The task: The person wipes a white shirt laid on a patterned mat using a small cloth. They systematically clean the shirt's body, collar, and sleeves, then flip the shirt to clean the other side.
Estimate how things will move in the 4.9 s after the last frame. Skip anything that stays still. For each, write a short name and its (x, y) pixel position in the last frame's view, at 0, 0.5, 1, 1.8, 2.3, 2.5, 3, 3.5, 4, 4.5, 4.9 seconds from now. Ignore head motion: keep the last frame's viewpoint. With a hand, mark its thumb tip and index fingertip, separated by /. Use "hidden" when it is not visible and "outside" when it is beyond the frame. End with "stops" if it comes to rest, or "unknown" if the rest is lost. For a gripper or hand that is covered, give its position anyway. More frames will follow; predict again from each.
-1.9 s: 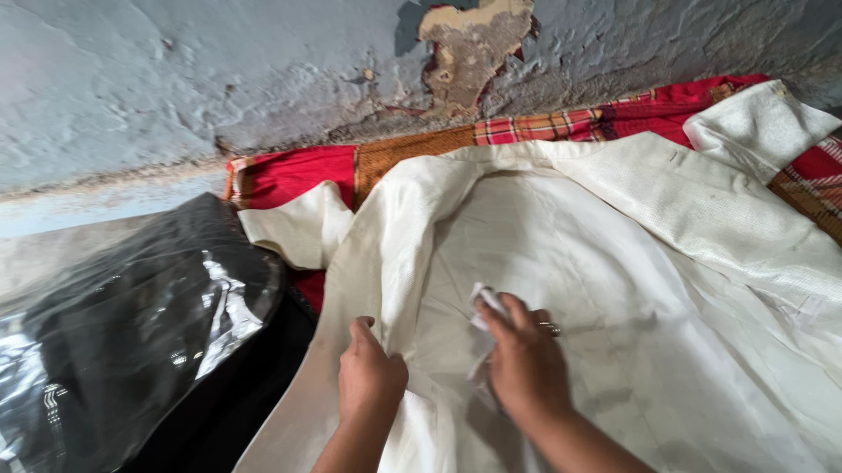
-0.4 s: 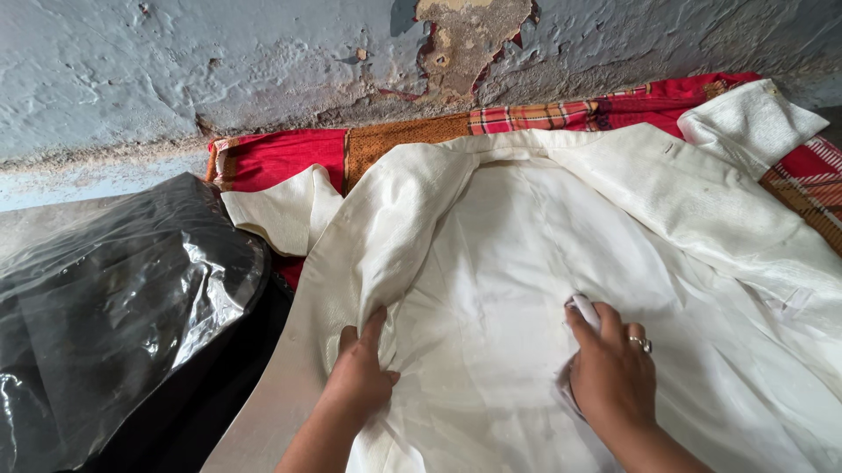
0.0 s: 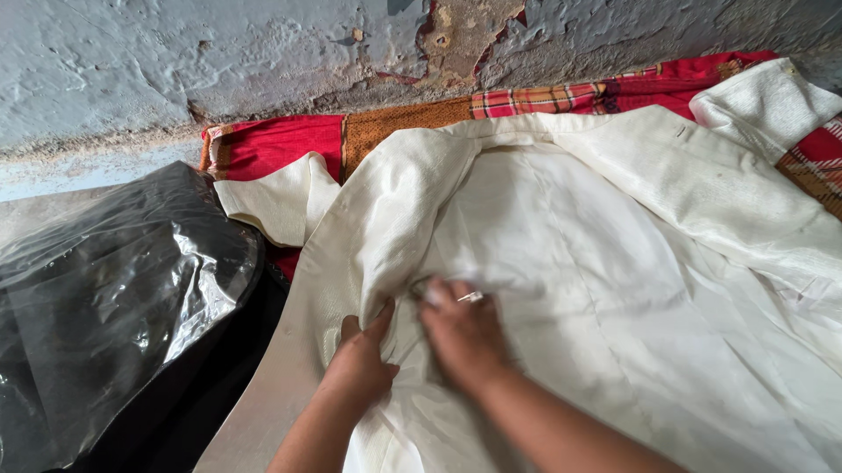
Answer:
small white wiping cloth: (445, 302) (465, 312) (603, 348) (622, 359) (530, 331) (628, 339) (547, 323) (557, 378) (500, 433) (472, 442) (419, 417)
white satin shirt: (553, 302) (545, 301) (545, 308) (548, 311) (550, 302) (547, 308) (548, 304) (559, 328) (558, 340) (548, 336) (559, 330)
left hand: (392, 374)/(391, 296) (415, 382)/(382, 301) (376, 385)/(375, 297) (387, 391)/(376, 297) (395, 396)/(377, 298) (393, 397)/(377, 299) (390, 392)/(377, 298) (398, 396)/(334, 296) (339, 401)/(268, 355) (356, 414)/(327, 392) outside/(293, 387)
right hand: (430, 315)/(414, 291) (476, 320)/(460, 288) (611, 361)/(588, 313) (631, 380)/(603, 332) (541, 349)/(513, 315) (636, 347)/(621, 307) (554, 347)/(529, 296) (579, 373)/(543, 326) (516, 411)/(479, 373) (479, 414)/(449, 367) outside/(374, 425)

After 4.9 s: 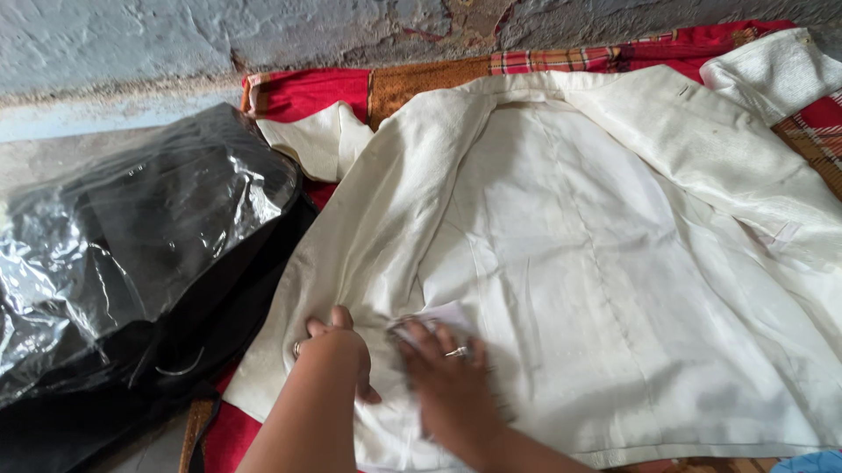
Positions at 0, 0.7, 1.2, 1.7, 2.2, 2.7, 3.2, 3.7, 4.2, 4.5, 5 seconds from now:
small white wiping cloth: (441, 331) (396, 380) (506, 340) (568, 359) (439, 378) (614, 342) (519, 326) (529, 350) (721, 352) (559, 326) (785, 357)
white satin shirt: (566, 256) (569, 263) (569, 263) (569, 263) (575, 262) (565, 261) (560, 254) (581, 270) stops
left hand: (376, 399)/(330, 311) (371, 402)/(330, 314) (361, 377)/(330, 320) (361, 358)/(338, 335) (415, 364)/(404, 376) (409, 359)/(403, 366) (426, 312)/(412, 341) (495, 321)/(483, 282) (481, 420)/(465, 287) (521, 385)/(493, 279) (558, 411)/(509, 290)
right hand: (421, 379)/(403, 332) (419, 408)/(399, 382) (513, 349)/(500, 329) (576, 379)/(556, 351) (452, 375)/(438, 338) (621, 347)/(603, 311) (533, 363)/(499, 318) (539, 364)/(518, 322) (728, 388)/(709, 330) (570, 375)/(559, 314) (785, 394)/(754, 327)

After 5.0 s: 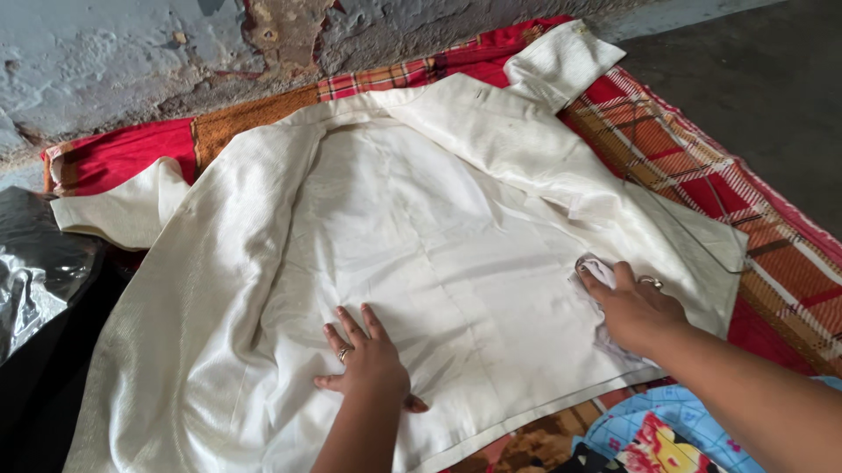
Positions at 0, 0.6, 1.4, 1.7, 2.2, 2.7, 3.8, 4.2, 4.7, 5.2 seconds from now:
small white wiping cloth: (600, 292) (608, 309) (605, 296) (484, 282) (587, 241) (436, 278) (615, 270) (532, 297) (586, 306) (607, 277)
left hand: (426, 410)/(359, 302) (463, 406)/(386, 306) (462, 395)/(397, 293) (471, 346)/(388, 275) (468, 354)/(384, 280) (464, 365)/(399, 274) unknown
right hand: (606, 325)/(574, 272) (599, 297)/(600, 276) (587, 297)/(605, 257) (486, 312)/(481, 269) (593, 277)/(576, 232) (466, 327)/(432, 295) (612, 280)/(607, 239) (556, 347)/(530, 290) (579, 280)/(586, 256) (602, 305)/(596, 261)

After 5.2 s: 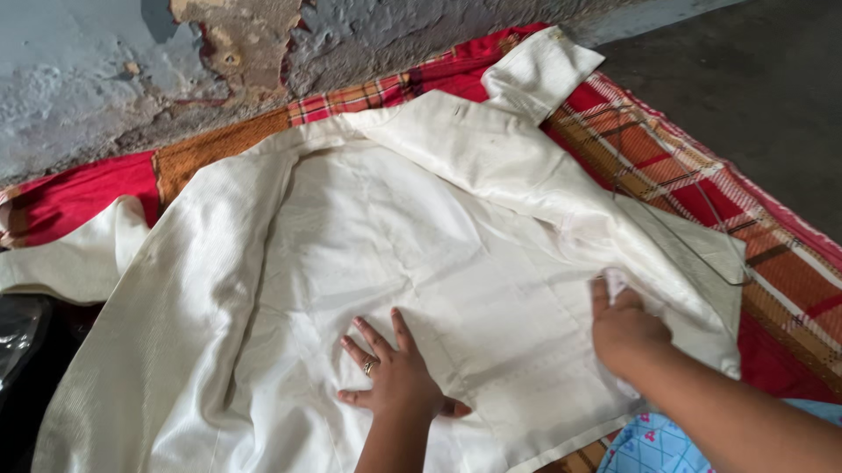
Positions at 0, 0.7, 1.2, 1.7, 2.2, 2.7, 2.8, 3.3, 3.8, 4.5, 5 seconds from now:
small white wiping cloth: (616, 296) (712, 300) (685, 299) (653, 291) (722, 253) (683, 255) (687, 254) (749, 226) (615, 272) (640, 232) (652, 262)
white satin shirt: (401, 300) (401, 300) (401, 300) (421, 283) (487, 248) (491, 243) (496, 242) (562, 218) (528, 231) stops
wire clothes hanger: (668, 204) (698, 190) (716, 185) (777, 161) (777, 161) (777, 161) (777, 161) (777, 161) (723, 159) (735, 148) (735, 148)
left hand: (472, 416)/(389, 308) (440, 372)/(445, 319) (431, 363)/(432, 321) (571, 324)/(586, 268) (632, 333)/(638, 278) (635, 328)/(649, 271) (642, 321)/(659, 258) (624, 309)/(635, 254) (602, 315)/(606, 286) (611, 293)/(620, 267) (690, 250)/(618, 222)
right hand: (613, 326)/(603, 278) (703, 284)/(710, 272) (691, 292)/(697, 279) (670, 289)/(664, 272) (733, 259)/(743, 254) (685, 270)/(708, 248) (690, 267)/(702, 256) (764, 234)/(768, 227) (633, 261)/(612, 232) (659, 228)/(658, 196) (667, 225)/(647, 255)

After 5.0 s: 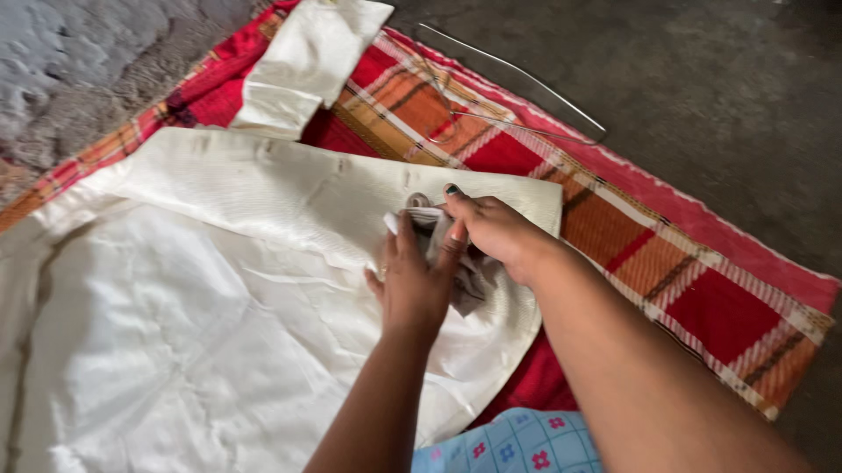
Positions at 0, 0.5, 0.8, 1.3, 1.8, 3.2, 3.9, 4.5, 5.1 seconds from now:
small white wiping cloth: (445, 250) (515, 225) (509, 227) (394, 210) (412, 226) (478, 231) (483, 256) (525, 230) (310, 214)
left hand: (459, 237)/(398, 218) (491, 254)/(518, 206) (500, 284)/(523, 239) (392, 259)/(413, 208) (406, 264)/(423, 234) (478, 284)/(494, 252) (489, 323)/(510, 286) (501, 265)/(525, 236) (314, 247)/(315, 217)
right hand: (454, 200)/(452, 235) (513, 281)/(526, 252) (521, 263)/(528, 221) (523, 258)/(535, 212) (528, 256)/(541, 212) (528, 253)/(548, 215) (532, 252)/(551, 215) (526, 253)/(547, 202) (533, 264)/(548, 215)

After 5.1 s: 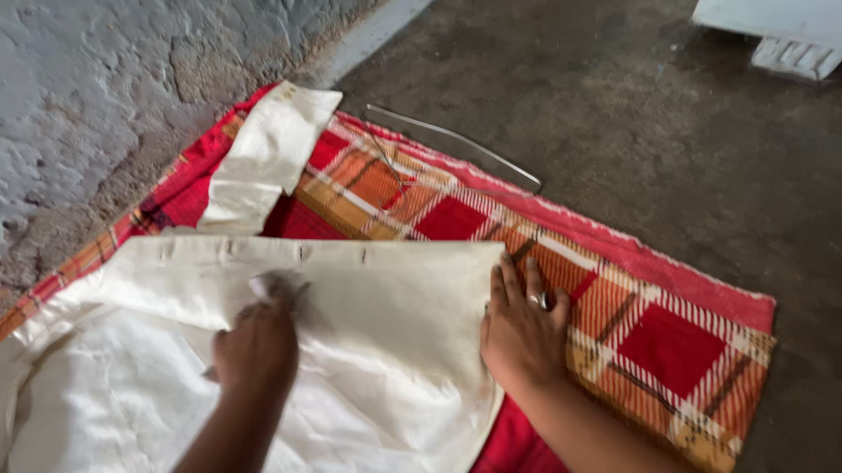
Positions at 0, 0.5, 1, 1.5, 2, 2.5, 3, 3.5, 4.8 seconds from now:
small white wiping cloth: (274, 292) (393, 266) (357, 240) (300, 265) (373, 252) (286, 253) (344, 292) (366, 295) (259, 307)
left hand: (279, 324)/(280, 293) (393, 305)/(399, 279) (360, 280)/(360, 266) (303, 295)/(311, 288) (393, 289)/(401, 254) (282, 286)/(299, 249) (340, 333)/(355, 296) (360, 330)/(365, 300) (238, 347)/(284, 324)
right hand: (493, 318)/(501, 268) (417, 289)/(418, 243) (411, 293)/(420, 250) (408, 289)/(419, 249) (411, 290)/(415, 253) stops

